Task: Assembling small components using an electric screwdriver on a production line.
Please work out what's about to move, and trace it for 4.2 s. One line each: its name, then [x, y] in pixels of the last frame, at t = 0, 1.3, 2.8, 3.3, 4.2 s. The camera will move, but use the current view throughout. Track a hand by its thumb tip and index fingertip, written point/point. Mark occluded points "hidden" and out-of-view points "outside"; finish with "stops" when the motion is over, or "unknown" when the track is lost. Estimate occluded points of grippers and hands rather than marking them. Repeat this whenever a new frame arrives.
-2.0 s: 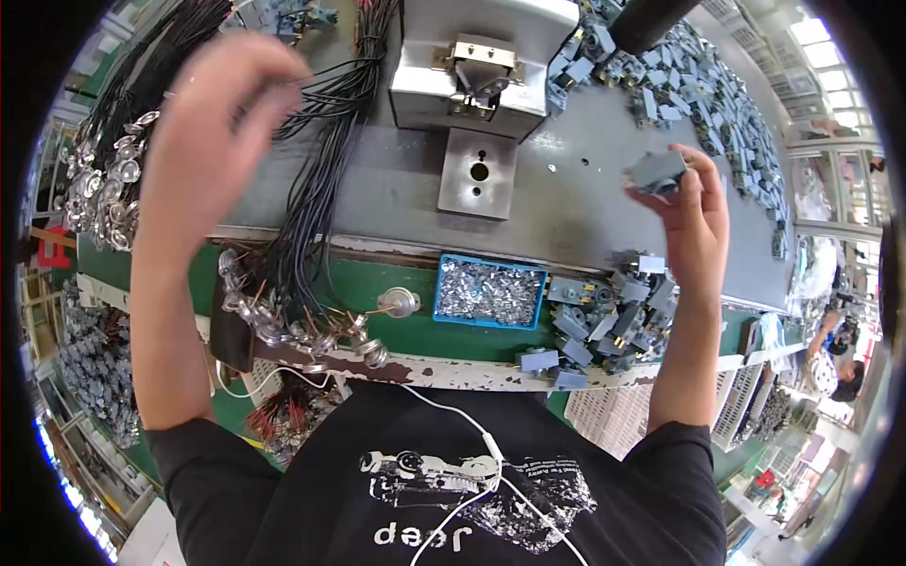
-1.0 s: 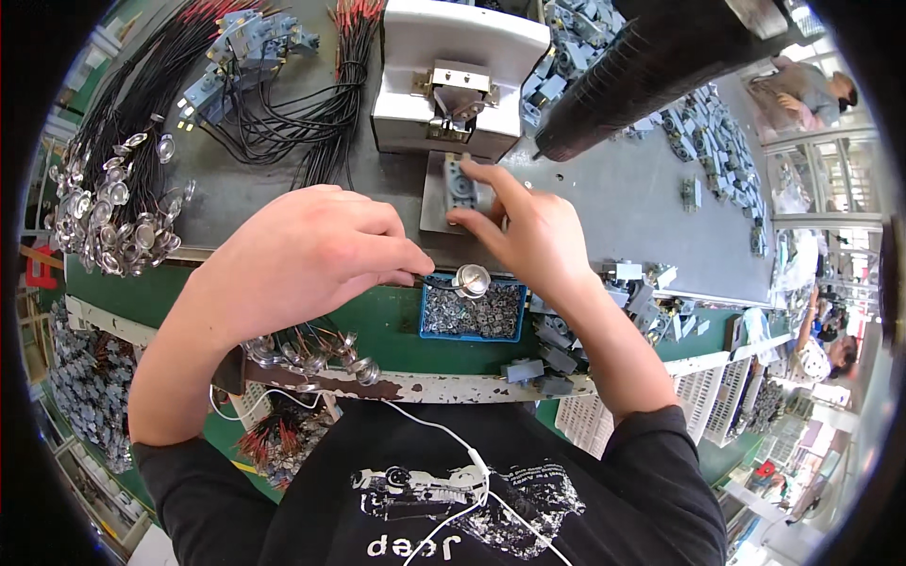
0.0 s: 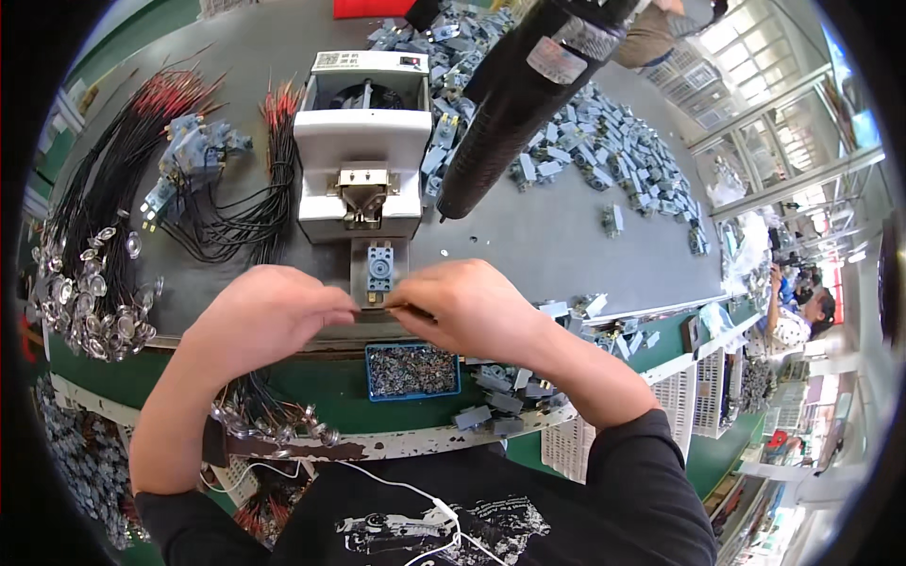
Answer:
round metal capsule with black lead: hidden [401, 318] [386, 269] stops
black electric screwdriver: [527, 88] [527, 88] [404, 83] [484, 107] [436, 124]
left hand: [330, 323]/[344, 312] [358, 341]/[372, 348] [375, 287]/[370, 269] [377, 284]/[373, 266] [378, 285]/[371, 261]
right hand: [397, 321]/[380, 294] [402, 334]/[381, 313] [308, 78]/[382, 1] [373, 107]/[417, 75] [325, 159]/[349, 129]

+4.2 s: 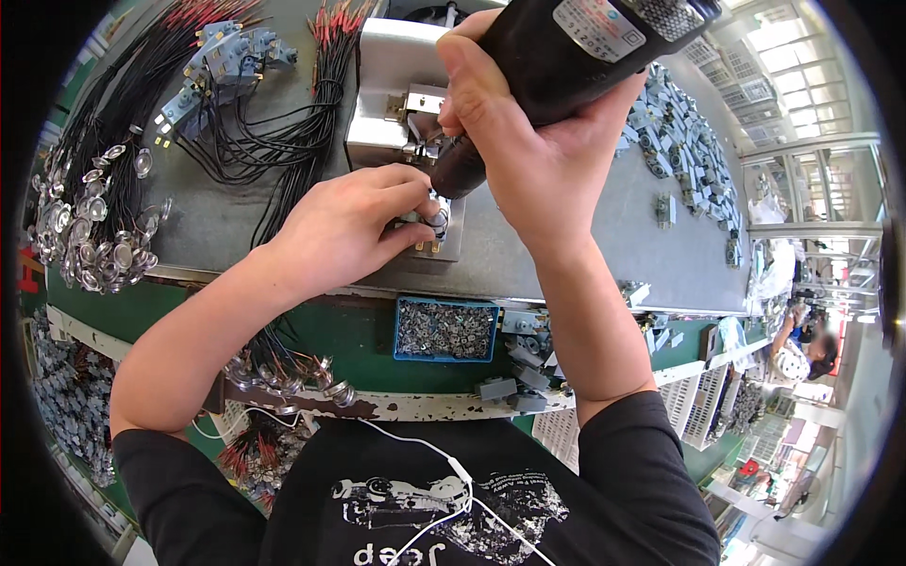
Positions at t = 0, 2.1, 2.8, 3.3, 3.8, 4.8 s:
blue-gray switch housing: [436, 224] [436, 224] [436, 224] [436, 224] [430, 252] hidden
round metal capsule with black lead: [436, 219] [435, 221] [430, 229] [426, 224] [431, 249] hidden
black electric screwdriver: [552, 68] [662, 155] [579, 108] [609, 128] [677, 188] [622, 101]
bundle of black leads with metal capsules: [290, 191] [290, 191] [290, 191] [290, 191] [290, 191] [248, 249]
left hand: [423, 237]/[418, 209] [423, 243]/[417, 233] [423, 236]/[424, 195] [432, 241]/[430, 199] [416, 276]/[437, 238] [258, 252]/[243, 216]
right hand: [414, 73]/[462, 40] [532, 135]/[628, 70] [425, 118]/[483, 42] [454, 134]/[465, 102] [724, 150]/[762, 54] [276, 224]/[285, 233]

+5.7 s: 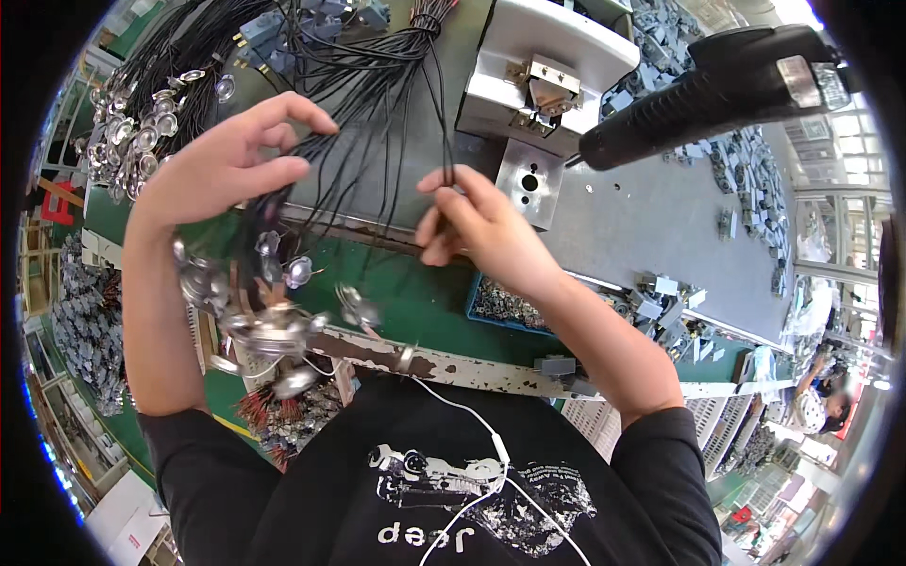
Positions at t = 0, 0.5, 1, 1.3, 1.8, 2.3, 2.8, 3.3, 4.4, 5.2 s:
bundle of black leads with metal capsules: [300, 177] [384, 163] stops
round metal capsule with black lead: hidden [434, 316] [540, 347] [535, 335] [498, 332] [514, 348] [587, 277] [523, 249] [539, 239] [560, 248]
left hand: [297, 178]/[322, 139] [373, 260]/[407, 237] [365, 256]/[384, 240] [403, 294]/[415, 262] [405, 288]/[423, 276] [414, 298]/[421, 286] [462, 222]/[493, 206] [435, 202]/[462, 194] [485, 238]/[492, 219] [479, 234]/[516, 235]
right hand: [436, 190]/[420, 196] [445, 244]/[428, 188] [474, 252]/[466, 210] [470, 262]/[456, 240] [459, 265]/[456, 248] [461, 264]/[457, 270] [544, 269]/[532, 182] [530, 273]/[513, 244] [546, 230]/[519, 228] [558, 256]/[532, 219]

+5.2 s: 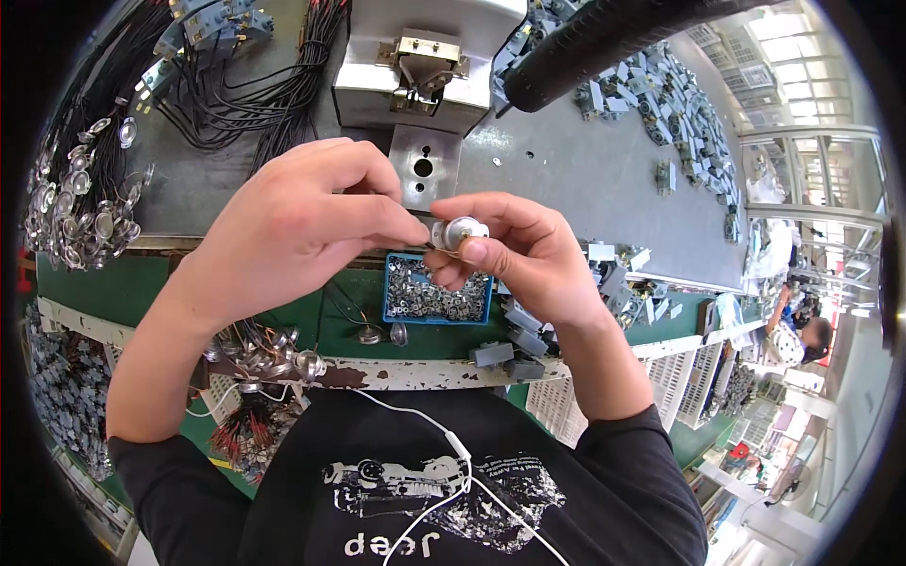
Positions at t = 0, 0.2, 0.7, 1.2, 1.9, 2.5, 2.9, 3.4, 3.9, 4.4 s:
black electric screwdriver: [602, 40] [602, 40] [602, 40] [602, 40] [602, 40] [602, 40] [599, 49] outside outside [587, 11]
round metal capsule with black lead: [462, 235] [436, 249] [413, 259] [403, 260] [401, 267] [424, 168] stops
blue-gray switch housing: hidden hidden [509, 83] [493, 163] [423, 167] [430, 163] stops
left hand: [371, 235]/[406, 230] [379, 274]/[400, 278] [380, 283]/[414, 260] [370, 274]/[399, 264] [368, 281]/[394, 276] [404, 191]/[414, 164] [392, 189]/[410, 163] [406, 185]/[412, 166] [405, 195]/[417, 168] [409, 189]/[412, 166]
right hand: [460, 245]/[429, 208] [435, 264]/[413, 245] [530, 122]/[511, 99] [513, 195]/[494, 152] [442, 202]/[413, 163] [682, 84]/[720, 25] outside unknown

